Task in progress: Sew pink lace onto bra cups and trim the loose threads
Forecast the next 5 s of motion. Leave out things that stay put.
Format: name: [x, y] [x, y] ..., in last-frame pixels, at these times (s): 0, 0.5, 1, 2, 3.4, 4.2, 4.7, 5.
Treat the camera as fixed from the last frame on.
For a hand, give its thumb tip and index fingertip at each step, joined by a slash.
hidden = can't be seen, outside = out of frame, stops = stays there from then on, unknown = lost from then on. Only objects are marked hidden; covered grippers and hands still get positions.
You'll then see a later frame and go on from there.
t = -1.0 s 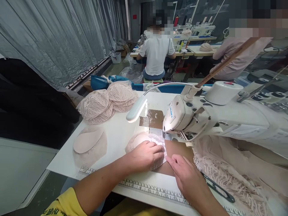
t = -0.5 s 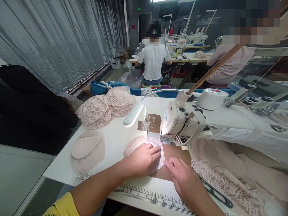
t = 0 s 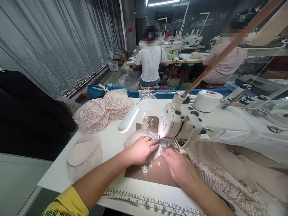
pink lace bra cup: [142, 143] [141, 138] [142, 134] [143, 138] [146, 148] [145, 142] [144, 139] [145, 138]
left hand: [151, 155]/[159, 145] [153, 151]/[161, 149] [151, 146]/[159, 143] [151, 146]/[151, 142] [156, 153]/[159, 147] [156, 152]/[161, 148] [156, 148]/[160, 144] [152, 154]/[157, 145]
right hand: [171, 159]/[161, 155] [171, 156]/[160, 148] [172, 154]/[160, 147] [169, 153]/[161, 148] [170, 155]/[161, 149] [169, 154]/[160, 148] stops

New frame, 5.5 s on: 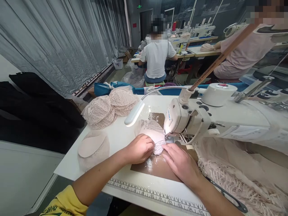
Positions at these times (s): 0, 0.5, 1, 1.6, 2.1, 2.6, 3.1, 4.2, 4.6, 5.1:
left hand: [152, 149]/[152, 152] [155, 146]/[154, 149] [142, 159]/[149, 162] [161, 154]/[161, 147] [160, 149]/[164, 148] [157, 148]/[163, 147] [160, 152]/[166, 147] [161, 151]/[164, 148] [160, 149]/[166, 145] [161, 149]/[164, 144]
right hand: [167, 152]/[162, 146] [168, 150]/[166, 158] [170, 152]/[165, 151] [174, 151]/[165, 146] [176, 153]/[165, 146] [177, 155]/[164, 147] [178, 155]/[166, 151] [174, 152]/[165, 147] [175, 154]/[165, 149] [178, 148]/[169, 143]

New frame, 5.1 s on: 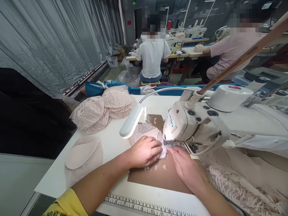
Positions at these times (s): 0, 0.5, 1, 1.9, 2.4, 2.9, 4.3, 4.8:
pink lace bra cup: [147, 137] [147, 137] [145, 135] [142, 131] [137, 130] stops
pink lace bra cup: [83, 158] [83, 158] [83, 158] [83, 158] [83, 158] [89, 175] [155, 174] [152, 168]
left hand: [161, 156]/[163, 150] [161, 158]/[164, 153] [161, 162]/[164, 158] [153, 145]/[158, 140] [142, 140]/[141, 134] [89, 160]/[88, 161] [165, 162]/[165, 156] [165, 162]/[166, 147]
right hand: [178, 154]/[168, 147] [176, 159]/[165, 152] [176, 157]/[165, 151] [172, 157]/[164, 150] [171, 158]/[164, 150] unknown

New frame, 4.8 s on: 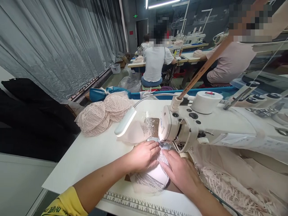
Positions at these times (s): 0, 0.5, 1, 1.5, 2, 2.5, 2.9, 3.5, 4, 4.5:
pink lace bra cup: [149, 169] [147, 165] [146, 164] [145, 160] [145, 159] [146, 156] [147, 153] [147, 149] [148, 148] [148, 147]
left hand: [160, 162]/[162, 148] [155, 158]/[159, 151] [158, 164]/[157, 157] [153, 157]/[157, 157] [154, 158]/[161, 155] [154, 156]/[162, 153] [154, 155]/[162, 150] [155, 153]/[159, 148] [153, 155]/[150, 156] [153, 156]/[151, 157]
right hand: [163, 161]/[162, 150] [171, 156]/[164, 151] [172, 160]/[162, 156] [169, 158]/[161, 153] [170, 158]/[161, 152] [170, 155]/[160, 149] [170, 157]/[161, 151] stops

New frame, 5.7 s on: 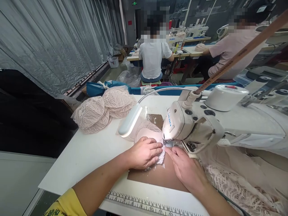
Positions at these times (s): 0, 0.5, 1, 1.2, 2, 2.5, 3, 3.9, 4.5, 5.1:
pink lace bra cup: [150, 142] [150, 141] [150, 141] [150, 141] [150, 142] [150, 141] [149, 141] [148, 135] [146, 134] [147, 153]
left hand: [159, 159]/[165, 151] [156, 160]/[161, 159] [154, 161]/[161, 162] [154, 161]/[161, 162] [159, 160]/[162, 157] [159, 159]/[163, 154] [159, 156]/[165, 148] [159, 150]/[165, 146] [157, 148]/[161, 142] [163, 162]/[164, 156]
right hand: [178, 157]/[165, 149] [174, 165]/[162, 162] [175, 166]/[163, 163] [176, 166]/[162, 161] [175, 165]/[164, 162] [174, 167]/[162, 163] [174, 168]/[164, 166] [177, 155]/[165, 147] [176, 156]/[165, 150] [176, 158]/[165, 153]

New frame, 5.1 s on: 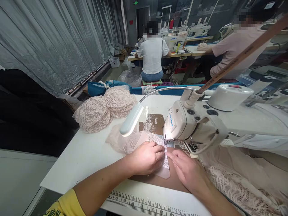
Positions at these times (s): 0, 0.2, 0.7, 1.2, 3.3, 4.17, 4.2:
pink lace bra cup: [148, 153] [147, 152] [147, 146] [147, 140] [152, 184] [153, 195] [153, 195]
black thread snips: [235, 203] [235, 203] [235, 203] [235, 203] hidden [172, 204] [172, 204]
left hand: [164, 162]/[165, 156] [163, 161]/[167, 153] [161, 157]/[166, 151] [157, 151]/[165, 145] [156, 163]/[155, 161] [149, 174]/[149, 180] [149, 174]/[148, 180]
right hand: [177, 159]/[166, 153] [177, 158]/[166, 153] [178, 165]/[167, 162] [174, 159]/[167, 153] unknown

